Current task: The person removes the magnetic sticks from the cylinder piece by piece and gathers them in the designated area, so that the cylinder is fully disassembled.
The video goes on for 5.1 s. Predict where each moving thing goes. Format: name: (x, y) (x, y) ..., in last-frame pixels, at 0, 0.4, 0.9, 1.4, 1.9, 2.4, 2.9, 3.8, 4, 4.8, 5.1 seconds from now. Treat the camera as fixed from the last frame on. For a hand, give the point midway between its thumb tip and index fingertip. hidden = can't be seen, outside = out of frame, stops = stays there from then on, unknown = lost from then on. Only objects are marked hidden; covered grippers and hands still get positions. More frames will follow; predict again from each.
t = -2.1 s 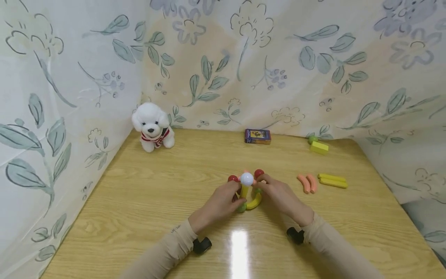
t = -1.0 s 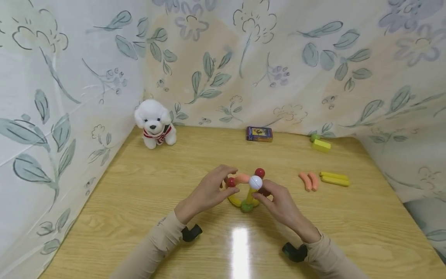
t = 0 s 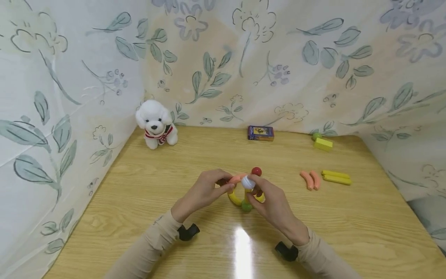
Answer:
white ball: (248, 182) (255, 182) (255, 180) (251, 181) (244, 177) (277, 160) (275, 134) stops
pink curved stick: (236, 179) (192, 170) (188, 176) (184, 181) stops
yellow straight stick: (247, 195) (250, 196) (250, 195) (251, 197) (250, 196) (250, 196) (250, 196) (253, 192) (261, 193) (317, 186) (338, 184)
yellow curved stick: (234, 199) (234, 199) (234, 199) (234, 206) (234, 208) (234, 210) (234, 209) (235, 208) (236, 209) (233, 207) (240, 208)
yellow curved stick: (261, 198) (261, 198) (261, 198) (261, 198) (261, 198) (261, 198) (261, 198) (261, 198) (261, 198) (261, 198) (256, 188)
left hand: (235, 183) (193, 177) (207, 174) (234, 196) (232, 201) (230, 203) (230, 202) (232, 202) (232, 201) (230, 201) (236, 205)
right hand: (250, 188) (254, 188) (253, 188) (252, 184) (252, 181) (283, 159) (280, 164) (250, 201) (262, 196) (314, 184) (256, 206)

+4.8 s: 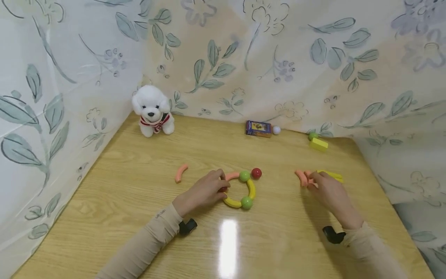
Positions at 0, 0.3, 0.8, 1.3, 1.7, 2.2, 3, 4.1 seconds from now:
yellow straight stick: (314, 186) (333, 185) stops
yellow curved stick: (231, 202) (238, 203) (240, 208) (236, 203) (233, 195) (237, 182) hidden (185, 177)
yellow curved stick: (252, 188) (254, 184) (261, 184) (262, 191) (258, 203) (253, 220) (253, 220) (221, 203)
pink curved stick: (232, 175) (232, 175) (241, 176) (243, 175) (251, 176) hidden hidden (246, 211)
red ball: hidden hidden hidden (236, 184) (240, 177) (247, 183) (253, 184) (257, 192)
green ball: (247, 202) (252, 203) (258, 202) (256, 204) (246, 205) (236, 215) (236, 215) (222, 186)
green ball: (245, 176) (245, 176) (254, 176) (257, 178) (263, 185) (264, 208) (264, 208) (234, 213)
left hand: (228, 196) (233, 200) (239, 204) (233, 204) (232, 193) (234, 187) (189, 174) (224, 185)
right hand: (310, 183) (254, 202) (256, 206) (270, 198) (260, 207) (246, 183) (249, 185) (251, 210)

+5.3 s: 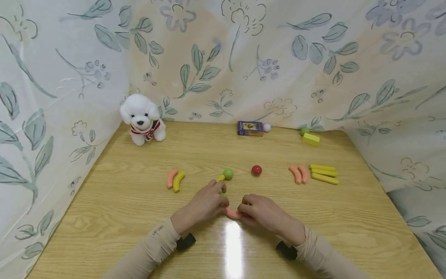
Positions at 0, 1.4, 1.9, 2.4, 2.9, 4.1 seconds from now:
yellow curved stick: (220, 179) (225, 180) (229, 180) (231, 186) (233, 186) (241, 194)
pink curved stick: (233, 214) (228, 217) (227, 216) (225, 213) (223, 212) (218, 203)
red ball: hidden (246, 169) (261, 142) stops
green ball: (228, 174) (234, 176) (241, 177) (246, 188) (249, 188) (266, 144)
green ball: (223, 196) (223, 196) (226, 195) (223, 194) (222, 194) (231, 190)
left hand: (229, 211) (226, 211) (225, 207) (221, 200) stops
right hand: (242, 217) (260, 169) (246, 176) (244, 191) (248, 187) (246, 202)

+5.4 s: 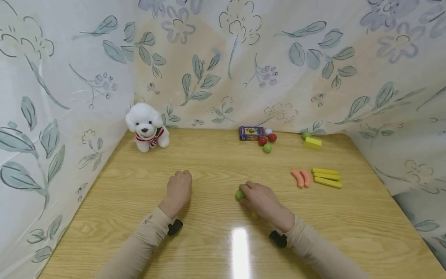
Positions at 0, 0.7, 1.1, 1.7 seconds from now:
yellow curved stick: (254, 213) (249, 202) (237, 212) (237, 210)
green ball: (240, 195) (240, 196) (241, 196) (245, 208)
left hand: (186, 184) (221, 196) (229, 200) (236, 212)
right hand: (242, 196) (250, 196) (247, 195) (242, 212)

